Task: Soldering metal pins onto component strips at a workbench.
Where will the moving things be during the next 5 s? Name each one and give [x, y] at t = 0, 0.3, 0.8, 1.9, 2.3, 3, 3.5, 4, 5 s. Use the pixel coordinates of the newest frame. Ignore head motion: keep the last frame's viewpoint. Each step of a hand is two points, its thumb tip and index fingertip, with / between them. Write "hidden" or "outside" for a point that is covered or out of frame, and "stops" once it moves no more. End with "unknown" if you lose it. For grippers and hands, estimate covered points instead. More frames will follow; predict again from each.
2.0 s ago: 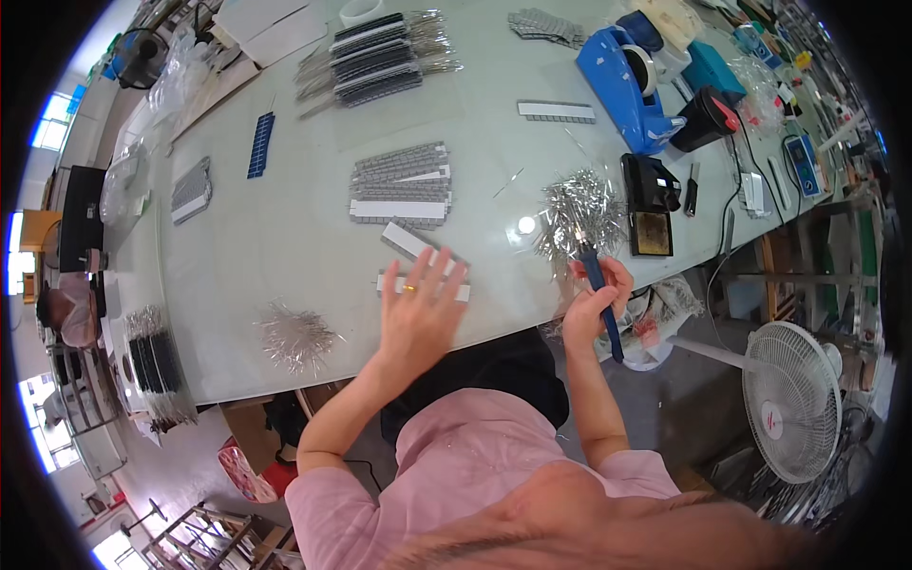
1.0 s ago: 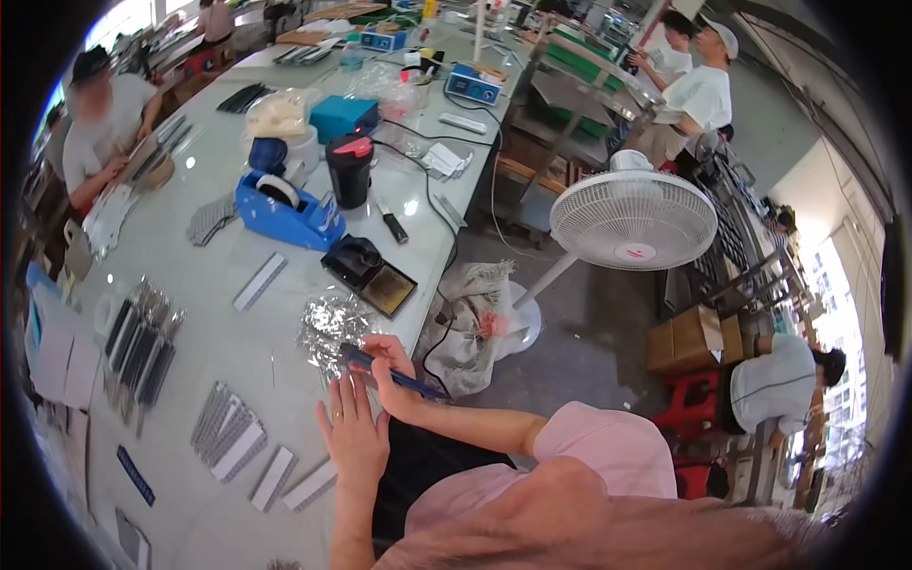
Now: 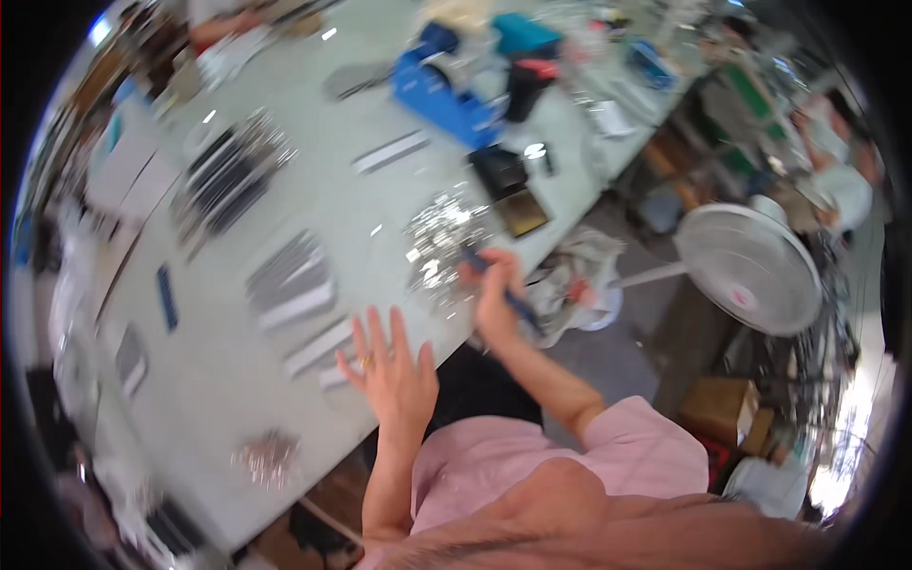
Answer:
blue soldering iron: [493, 281] [483, 276] [485, 277] [495, 286] [487, 357] [488, 347] [480, 353] [467, 373] [498, 331]
left hand: [425, 347]/[394, 313] [440, 355]/[409, 322] [433, 360]/[416, 323] [395, 403]/[382, 371] [397, 404]/[379, 375] [398, 398]/[384, 369] [398, 397]/[385, 367] [399, 399]/[384, 367] [416, 367]/[390, 334]
right hand: [500, 262]/[483, 254] [492, 268]/[482, 256] [496, 273]/[487, 256] [493, 279]/[486, 272] [475, 363]/[478, 348] [472, 351]/[481, 338] [467, 357]/[474, 343] [458, 375]/[460, 363] [486, 336]/[494, 325]

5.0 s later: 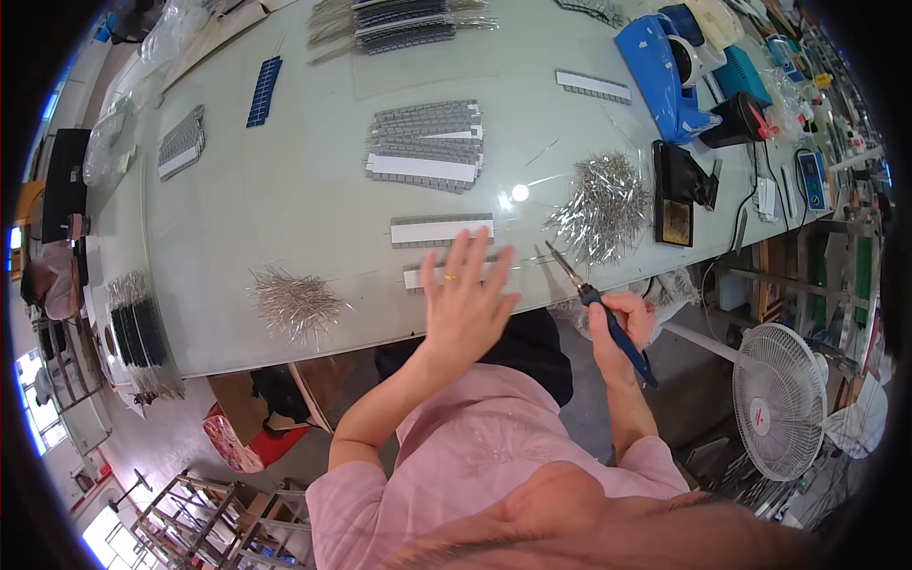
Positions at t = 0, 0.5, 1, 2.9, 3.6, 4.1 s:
blue soldering iron: [601, 311] [596, 307] [578, 297] [542, 293] [480, 322] [481, 313]
thin metal pin: hidden hidden hidden [362, 277] [384, 285] [376, 284]
left hand: [508, 295]/[507, 249] [514, 269]/[513, 228] [463, 275]/[465, 234] [393, 312]/[369, 278] [412, 319]/[393, 284] [355, 296]/[324, 268]
right hand: [588, 307]/[603, 303] [585, 301]/[600, 298] [563, 290]/[576, 285] [530, 291]/[544, 282] [466, 323]/[474, 309] [467, 315]/[475, 303]

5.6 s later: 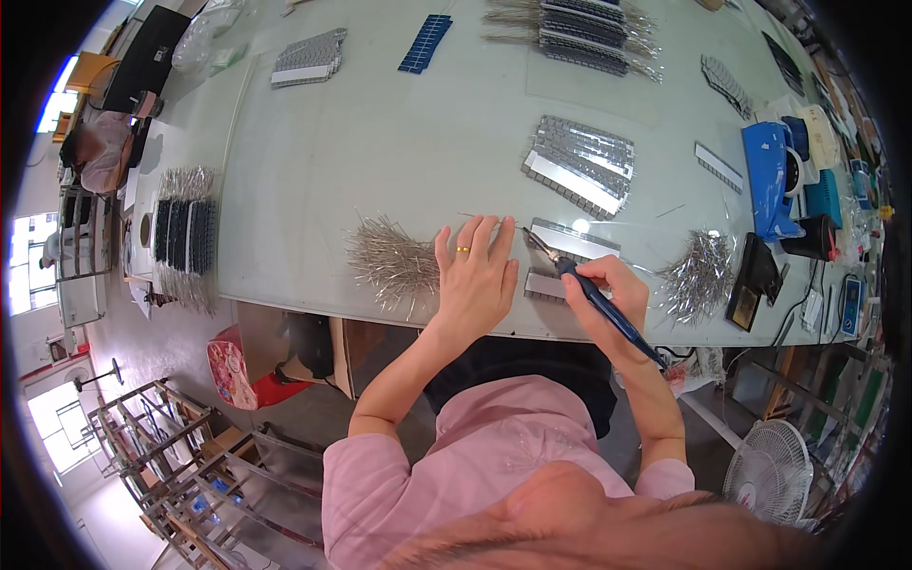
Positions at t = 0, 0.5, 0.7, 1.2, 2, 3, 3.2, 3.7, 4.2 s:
blue soldering iron: [587, 289] [592, 279] [643, 280] [676, 314] [693, 333] [711, 350] [722, 355] [775, 327] [787, 318]
grey and white component strip: [561, 288] [561, 288] [574, 292] [577, 328] [568, 252] [597, 57] [591, 56] hidden hidden
grey and white component strip: [574, 244] [574, 244] [574, 244] [574, 244] [563, 247] [594, 53] [589, 53] hidden hidden
left hand: [509, 263]/[509, 222] [519, 296]/[521, 266] [565, 338]/[573, 286] [562, 343]/[580, 318] [542, 277]/[559, 243] [578, 76]/[590, 68] [588, 42]/[596, 35] [623, 190]/[656, 165] [599, 332]/[651, 300]
right hand: [569, 279]/[583, 273] [574, 273]/[586, 270] [630, 265]/[639, 264] [671, 297]/[676, 299] [686, 311]/[690, 313] [717, 332]/[714, 335] [727, 339]/[725, 343] [775, 307]/[775, 317] [748, 383]/[735, 381]

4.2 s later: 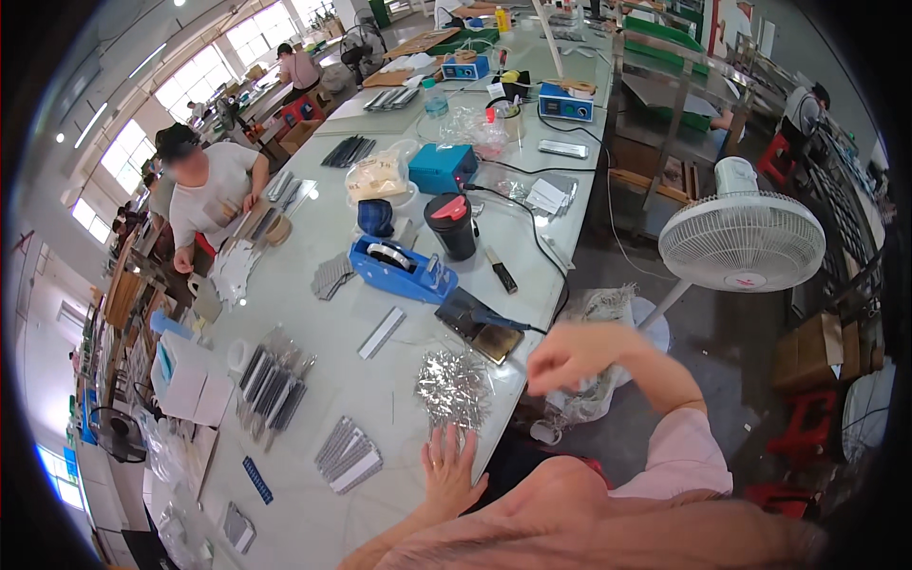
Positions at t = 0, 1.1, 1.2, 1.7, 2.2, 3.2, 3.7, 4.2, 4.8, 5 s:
white cream tube: hidden [487, 92] [487, 92] [487, 92] [501, 96] [437, 196] [441, 499] [433, 558] [418, 540] [427, 542]
left hand: [487, 477]/[472, 432] [486, 454]/[473, 430] [488, 447]/[474, 425] [485, 420]/[466, 400] [488, 407]/[471, 388] [495, 415]/[477, 393] [495, 463]/[490, 448] [468, 499]/[470, 480] [454, 519]/[451, 489] [467, 520]/[464, 494]
right hand: [535, 390]/[542, 390] [550, 263]/[554, 274] [538, 194]/[539, 202] [525, 122]/[529, 114] [530, 103]/[537, 100] [487, 198]/[480, 196] [506, 466]/[509, 466] [491, 498]/[493, 491] [481, 466]/[479, 460] [491, 482]/[485, 465]

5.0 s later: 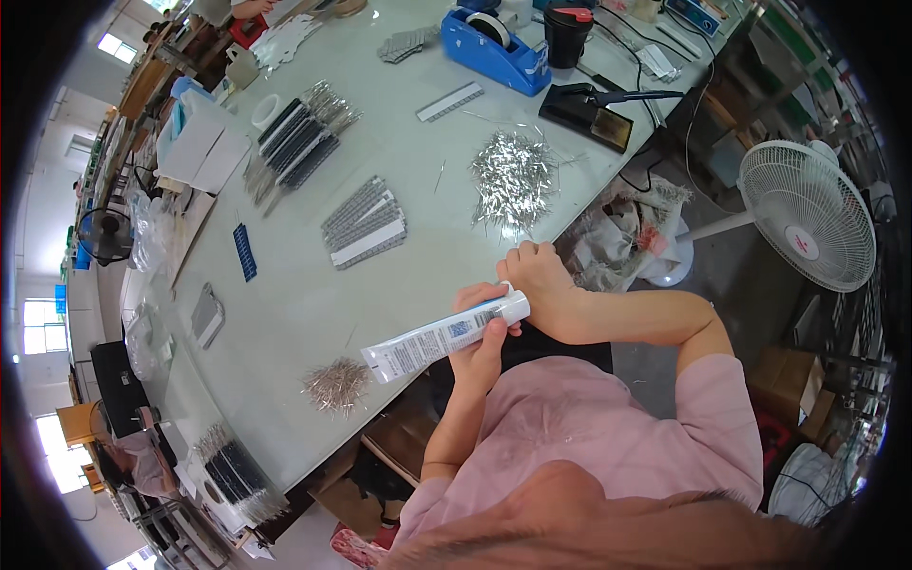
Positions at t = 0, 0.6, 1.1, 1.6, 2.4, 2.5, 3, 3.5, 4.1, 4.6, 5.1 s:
white cream tube: [445, 336] [468, 363] [469, 360] [449, 339] [463, 335] [453, 329] [539, 226] outside outside hidden hidden
left hand: [499, 320]/[500, 288] [519, 337]/[522, 305] [516, 330]/[517, 299] [488, 299]/[483, 271] [494, 275]/[479, 285] [492, 272]/[479, 283] [557, 293]/[547, 260] [503, 304]/[479, 255] [498, 293]/[485, 257] [498, 300]/[485, 254] [473, 232]/[447, 191]
right hand: [517, 296]/[518, 273] [525, 314]/[529, 289] [524, 315]/[528, 297] [523, 300]/[522, 285] [495, 282]/[478, 275] [503, 285]/[484, 279] [537, 210]/[540, 198] outside outside outside [419, 212]/[369, 232]

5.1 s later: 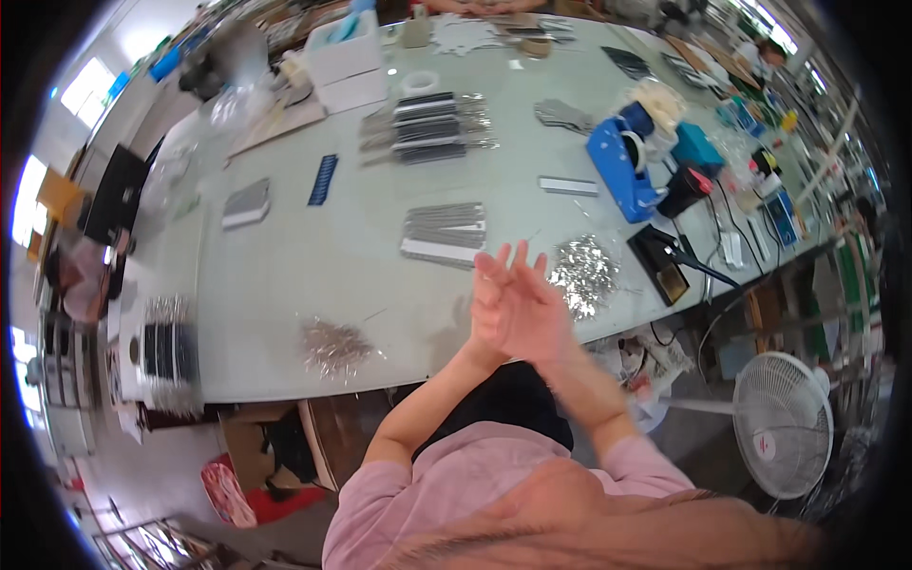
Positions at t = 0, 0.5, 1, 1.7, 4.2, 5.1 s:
left hand: [526, 303]/[529, 260] [521, 345]/[531, 303] [525, 339]/[560, 314] [535, 354]/[544, 313] [504, 348]/[554, 336] [489, 315]/[527, 303]
right hand: [521, 268]/[479, 257] [456, 324]/[420, 311] [456, 307]/[426, 289] [486, 317]/[458, 294] [476, 338]/[460, 297] [432, 379]/[403, 362]

